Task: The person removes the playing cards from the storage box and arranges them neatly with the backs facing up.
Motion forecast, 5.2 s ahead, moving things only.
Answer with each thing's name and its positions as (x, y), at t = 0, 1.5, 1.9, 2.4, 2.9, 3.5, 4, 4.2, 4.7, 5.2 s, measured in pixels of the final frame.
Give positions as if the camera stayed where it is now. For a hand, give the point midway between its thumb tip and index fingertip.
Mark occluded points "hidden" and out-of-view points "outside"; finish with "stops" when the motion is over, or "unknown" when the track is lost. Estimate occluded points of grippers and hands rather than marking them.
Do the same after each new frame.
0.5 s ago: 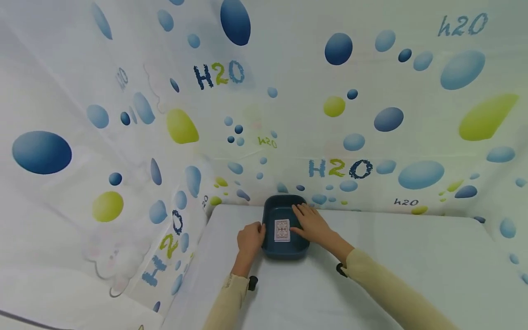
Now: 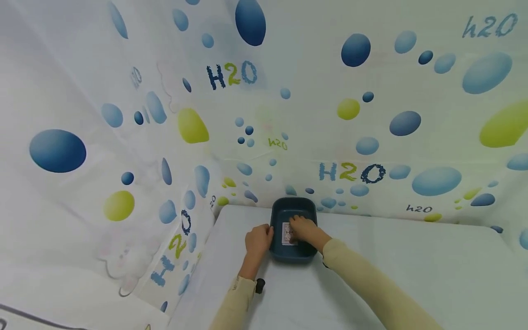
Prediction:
red-backed playing card: (288, 234) (301, 240) (325, 249) (341, 253) (345, 247) stops
right hand: (284, 232) (295, 230) (317, 238) (332, 243) (336, 237) (335, 238) (321, 220) (300, 216) (284, 230) (284, 228)

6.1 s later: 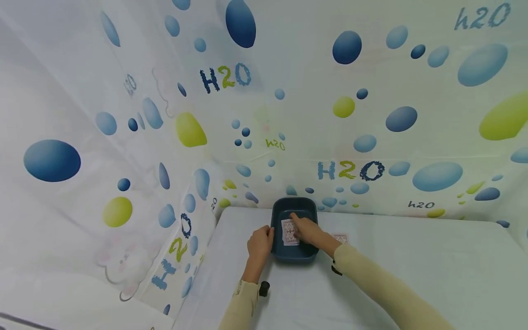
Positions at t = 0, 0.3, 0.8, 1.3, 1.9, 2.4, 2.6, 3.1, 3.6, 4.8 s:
red-backed playing card: (289, 231) (289, 229) (292, 228) (310, 230) (332, 232) (352, 238) (360, 241) (364, 243) (363, 244) hidden
right hand: (286, 226) (284, 224) (289, 222) (306, 224) (328, 225) (348, 231) (354, 234) (358, 239) (358, 239) (301, 215)

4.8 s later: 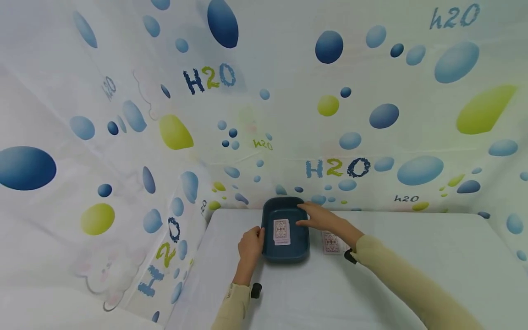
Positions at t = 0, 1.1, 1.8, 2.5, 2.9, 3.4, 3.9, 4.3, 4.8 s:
red-backed playing card: (281, 230) (281, 230) (279, 230) (279, 227) (279, 227) (277, 226) (290, 224) (309, 225) (333, 228)
right hand: (290, 215) (277, 226) (276, 227) (275, 221) (274, 221) (274, 220) (288, 217) (306, 217) (329, 221)

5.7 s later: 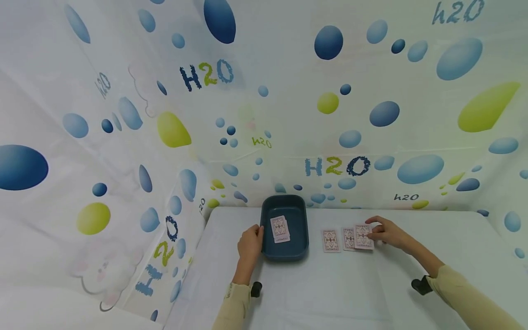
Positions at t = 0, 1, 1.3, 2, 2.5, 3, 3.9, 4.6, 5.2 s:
right hand: (360, 229) (366, 234) (366, 235) (351, 224) (318, 217) (292, 214) (272, 223) stops

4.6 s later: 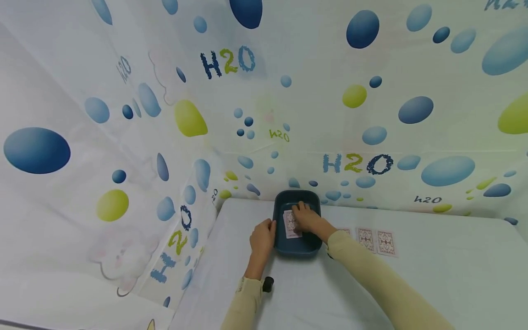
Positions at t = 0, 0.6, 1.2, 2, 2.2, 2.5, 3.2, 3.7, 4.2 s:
red-backed playing card: (290, 223) (291, 222) (292, 222) (302, 224) (310, 223) (322, 224) (352, 226) (370, 229) (394, 237)
right hand: (287, 219) (288, 218) (288, 216) (298, 216) (305, 216) (317, 216) (348, 218) (365, 221) (388, 228)

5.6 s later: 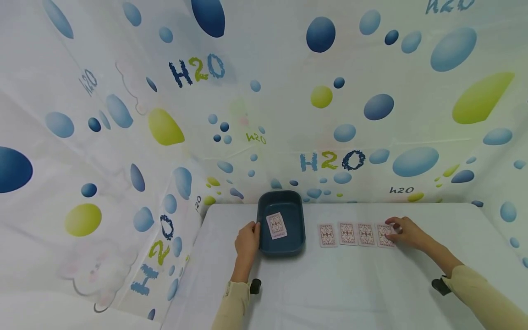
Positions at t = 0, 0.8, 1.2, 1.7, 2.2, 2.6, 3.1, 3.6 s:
right hand: (380, 231) (356, 214) (324, 210) (287, 208) (272, 215) (268, 218) stops

